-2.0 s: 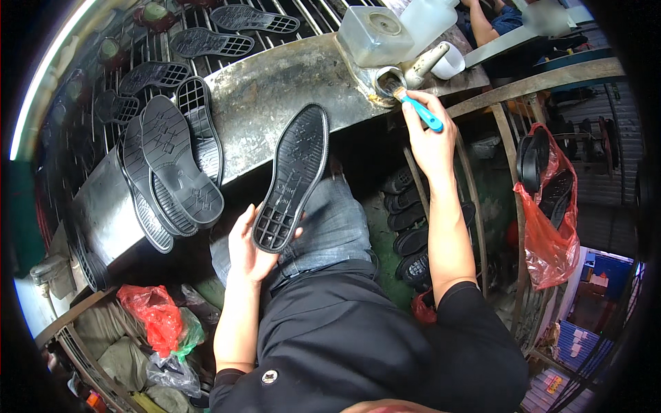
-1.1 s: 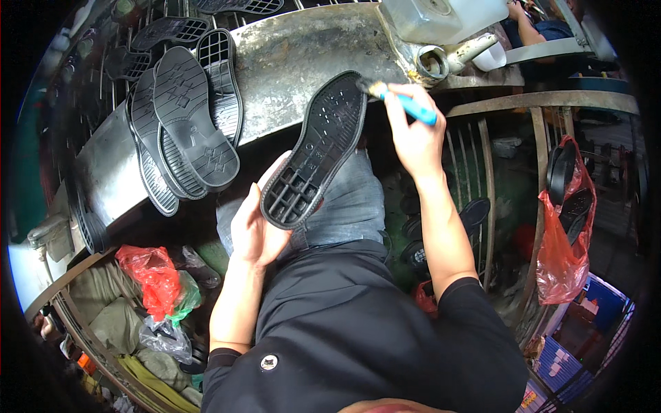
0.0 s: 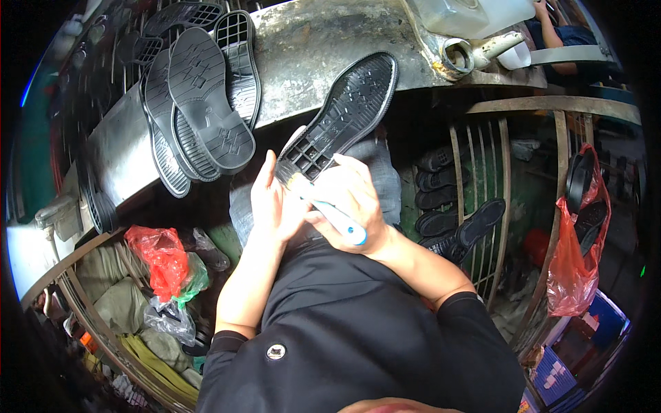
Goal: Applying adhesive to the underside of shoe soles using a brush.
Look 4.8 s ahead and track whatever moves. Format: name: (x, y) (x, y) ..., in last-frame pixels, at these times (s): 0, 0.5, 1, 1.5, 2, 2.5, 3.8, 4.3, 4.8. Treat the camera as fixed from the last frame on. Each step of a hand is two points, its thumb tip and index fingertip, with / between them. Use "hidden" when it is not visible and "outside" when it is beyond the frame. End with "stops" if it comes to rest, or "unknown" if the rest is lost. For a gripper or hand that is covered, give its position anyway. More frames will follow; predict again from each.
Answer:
blue-handled glue brush: (325, 210) (402, 109) (427, 65) (390, 91) (365, 172) (385, 56) (348, 53) (364, 51) (395, 88)
black rubber shoe sole: (339, 119) (343, 123) (342, 126) (330, 128) (331, 124) outside outside stops
black rubber shoe sole: (209, 99) (209, 99) (209, 99) (209, 99) (209, 99) (209, 99) (198, 89) (162, 141) (288, 130)
left hand: (266, 151)/(305, 130) (268, 147)/(303, 126) (262, 146)/(306, 125) (261, 148)/(301, 127) (265, 148)/(302, 124) (254, 4)/outside (230, 137)/(219, 101) (137, 194)/(145, 160) (247, 169)/(269, 151)
right hand: (310, 211)/(312, 191) (390, 99)/(397, 102) (407, 62)/(411, 59) (380, 86)/(380, 84) (346, 173)/(349, 169) (361, 56)/(374, 44) (336, 50)/(346, 38) (348, 47)/(356, 34) (385, 82)/(390, 71)

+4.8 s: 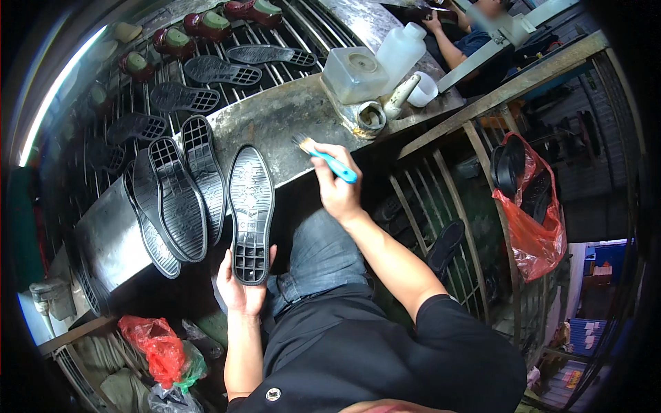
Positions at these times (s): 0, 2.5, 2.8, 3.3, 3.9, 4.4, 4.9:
blue-handled glue brush: (326, 160) (305, 216) (301, 256) (350, 141) (342, 149) (283, 276) (347, 147)
black rubber shoe sole: (251, 214) (285, 202) stops
left hand: (224, 251)/(239, 234) (228, 239)/(257, 215) (234, 236)/(259, 215) (233, 232)/(261, 211) (230, 235)/(257, 213) (230, 241)/(258, 219) (225, 233)/(256, 211)
right hand: (317, 157)/(320, 147) (293, 222)/(296, 206) (288, 265)/(287, 257) (336, 141)/(342, 143) (332, 144)/(332, 144) (271, 283)/(267, 262) (335, 145)/(340, 151)

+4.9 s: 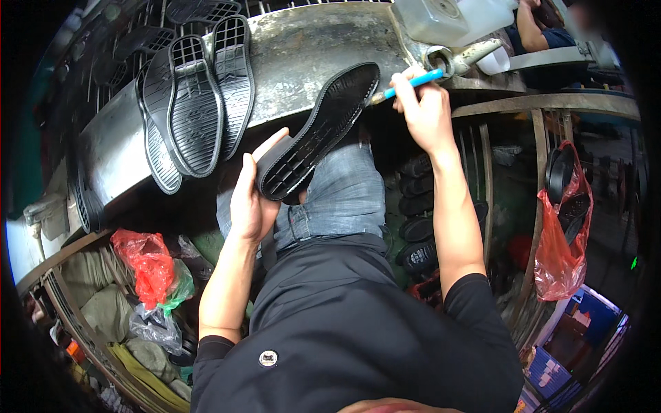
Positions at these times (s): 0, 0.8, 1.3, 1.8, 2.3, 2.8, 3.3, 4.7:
blue-handled glue brush: (407, 86) (340, 63) (336, 66) (341, 60) (345, 59) (357, 64) (460, 90) (460, 95)
black rubber shoe sole: (319, 130) outside outside stops
black rubber shoe sole: (194, 106) (194, 106) (194, 106) (194, 106) (202, 114) (227, 76) (316, 135) (324, 131)
left hand: (242, 150)/(284, 131) outside outside (213, 132)/(197, 86) (146, 153)/(168, 104) (182, 117)/(223, 82) (268, 158)/(303, 148) (267, 157)/(294, 133)
right hand: (395, 79)/(398, 87) (326, 62)/(337, 46) (322, 63)/(335, 48) (326, 59)/(338, 46) (331, 58)/(341, 44) (341, 62)/(352, 49) (454, 86)/(456, 81) (455, 87)/(456, 84)

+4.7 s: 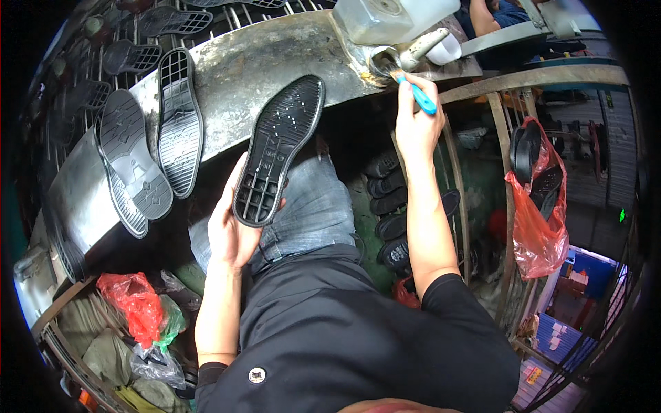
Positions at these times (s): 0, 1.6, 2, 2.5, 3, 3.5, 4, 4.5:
blue-handled glue brush: (413, 91) (389, 100) (295, 158) (309, 139) (347, 94) (290, 73) (282, 80) (283, 63)
black rubber shoe sole: (278, 150) (275, 152) (272, 149) (270, 152) (266, 148) outside outside outside
left hand: (225, 184)/(250, 155) (208, 180)/(246, 153) (207, 181)/(242, 154) (210, 181)/(241, 155) (198, 175)/(230, 148) outside outside (458, 181)/(479, 137)
right hand: (407, 84)/(408, 80) (375, 85)/(373, 86) (281, 158)/(279, 150) (291, 142)/(301, 145) (329, 89)/(332, 91) (272, 73)/(284, 56) (271, 80)/(282, 64) (282, 73)/(288, 59)

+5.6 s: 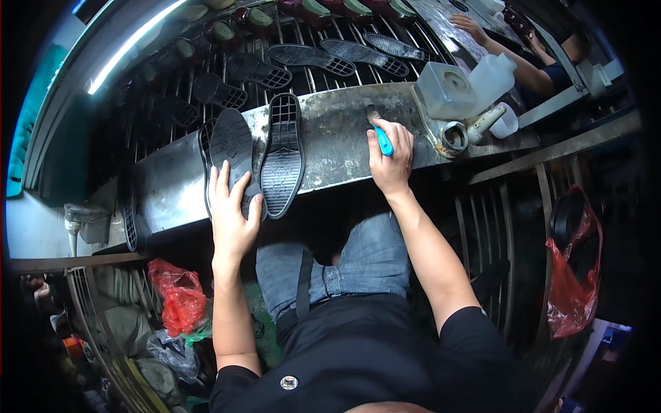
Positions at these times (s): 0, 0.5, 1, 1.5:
blue-handled glue brush: (380, 133) (386, 132) (385, 121) (388, 118)
left hand: (257, 198)/(246, 176) (267, 188)/(255, 169) (276, 177)/(262, 159) (290, 175)/(270, 149)
right hand: (368, 132)/(375, 122) (375, 128)/(378, 117) (376, 118)/(378, 107) (377, 114)/(382, 100)

